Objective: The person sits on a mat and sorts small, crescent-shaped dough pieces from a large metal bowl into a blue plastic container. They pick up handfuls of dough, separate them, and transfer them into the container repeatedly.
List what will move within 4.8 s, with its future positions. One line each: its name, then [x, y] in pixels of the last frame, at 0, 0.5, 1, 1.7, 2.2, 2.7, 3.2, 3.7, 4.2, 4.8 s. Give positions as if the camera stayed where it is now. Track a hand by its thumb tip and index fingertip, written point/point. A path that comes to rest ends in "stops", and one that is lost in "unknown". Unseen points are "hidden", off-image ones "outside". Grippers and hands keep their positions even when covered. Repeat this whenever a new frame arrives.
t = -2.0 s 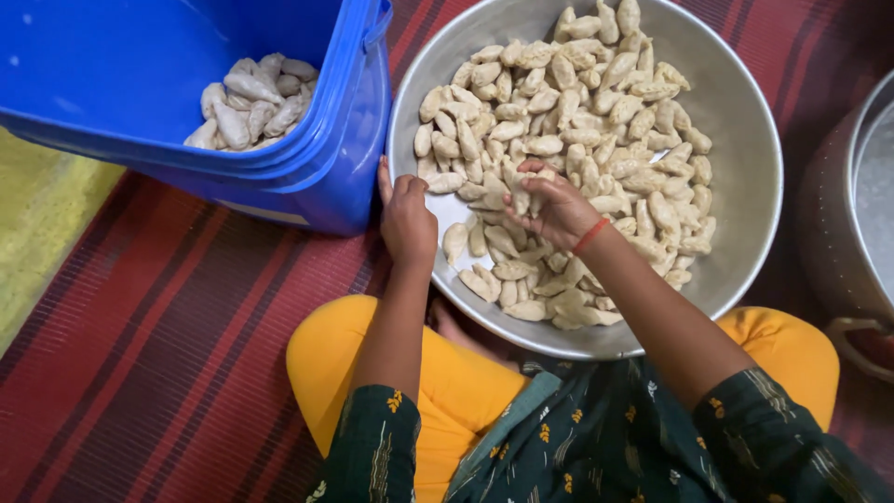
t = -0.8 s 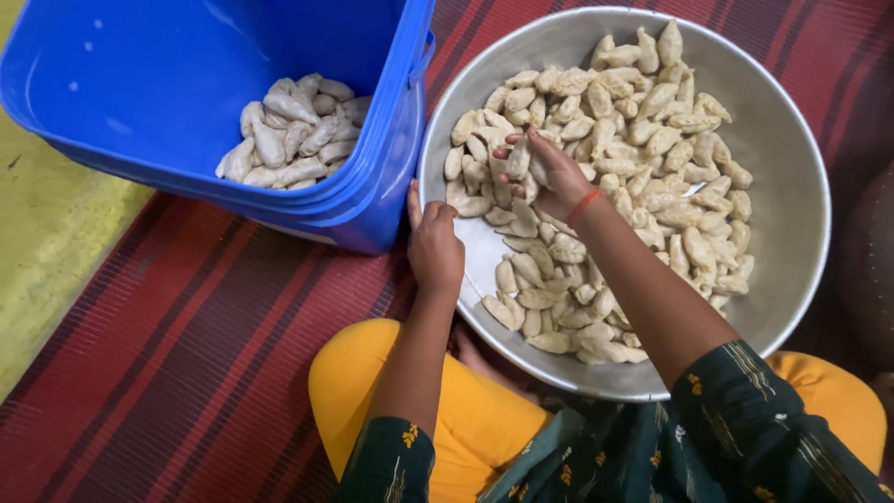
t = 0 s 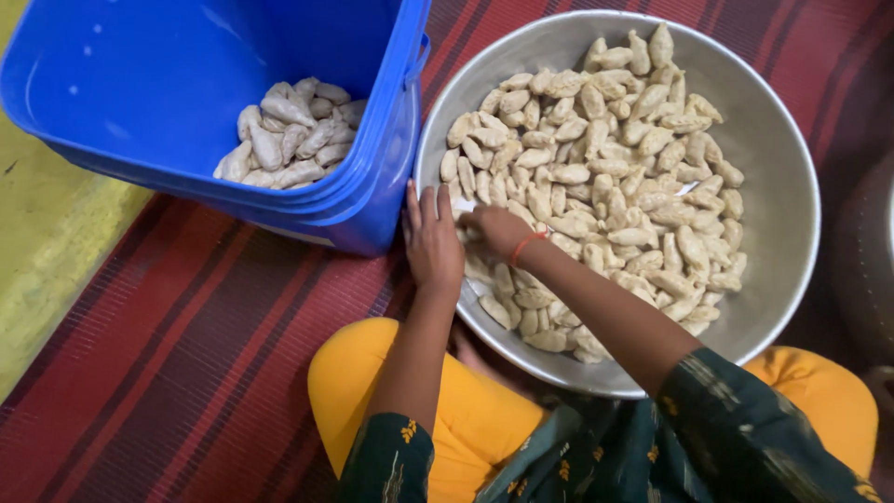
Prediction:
handful of dough pieces: [475, 235] [607, 240] [571, 249] [487, 85] hidden hidden hidden hidden hidden hidden
handful of dough pieces: hidden hidden hidden hidden hidden hidden [595, 274] [549, 256] [515, 258] [514, 261]
left hand: [445, 224]/[444, 188] [510, 252]/[490, 218] [550, 222]/[573, 204] [483, 98]/[458, 53] [353, 14]/outside [582, 261]/[601, 248] [604, 290]/[590, 256] [542, 248]/[550, 230] [502, 238]/[513, 229] [501, 237]/[526, 229]
right hand: [468, 248]/[461, 225] [633, 214]/[598, 210] [703, 225]/[606, 223] [703, 262]/[663, 265] [693, 260]/[667, 270] [664, 271]/[655, 275] [669, 268]/[665, 269] [622, 293]/[636, 276] [640, 221]/[651, 200] [659, 249]/[651, 240]

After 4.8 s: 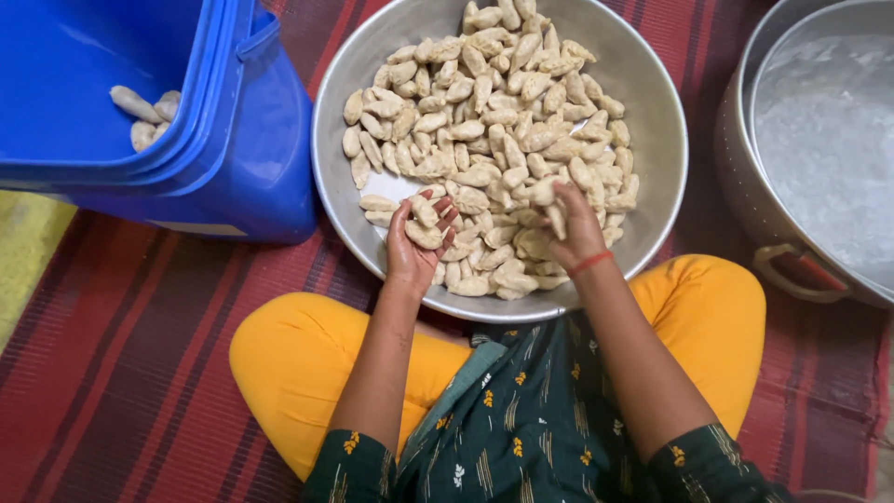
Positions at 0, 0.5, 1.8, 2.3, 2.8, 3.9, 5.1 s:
handful of dough pieces: [423, 222] [427, 221] [437, 224] [143, 25] hidden hidden hidden
left hand: [405, 201]/[429, 191] [396, 200]/[424, 179] [400, 196]/[436, 175] outside unknown
right hand: [554, 187]/[549, 182] [585, 180]/[546, 170] [569, 205]/[553, 192] [540, 210]/[522, 208] [538, 208]/[523, 205] [543, 207]/[525, 211] [499, 245]/[503, 230]

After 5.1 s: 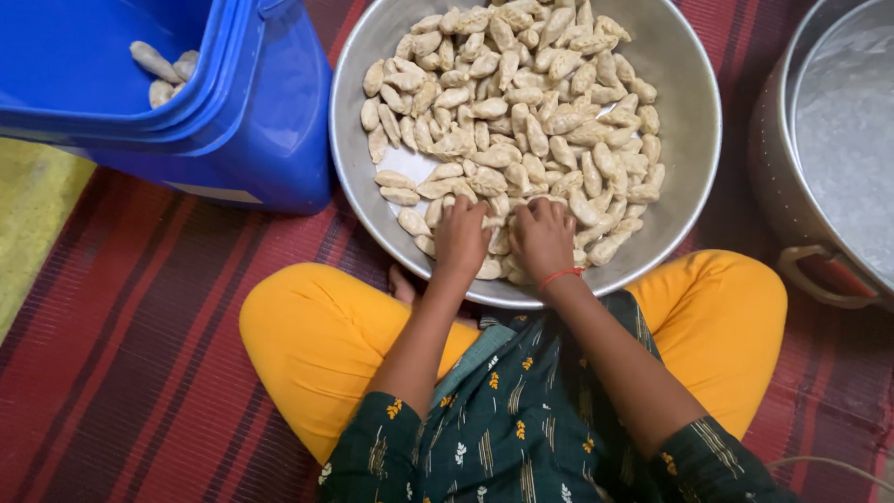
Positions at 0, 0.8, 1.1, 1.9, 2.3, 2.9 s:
handful of dough pieces: hidden [460, 189] [435, 192] [429, 190] [437, 186] [439, 140]
few dough pieces: hidden [551, 192] [584, 205] [535, 197] [509, 193] [458, 139]
left hand: [489, 231]/[487, 216] [454, 181]/[453, 176] [417, 175]/[432, 173] [412, 177]/[417, 168] [417, 176]/[431, 163] [391, 137]/[399, 112]
right hand: [513, 229]/[518, 213] [579, 186]/[557, 184] [596, 184]/[586, 180] [485, 196]/[491, 183] [518, 173]/[509, 164] [517, 117]/[462, 101]

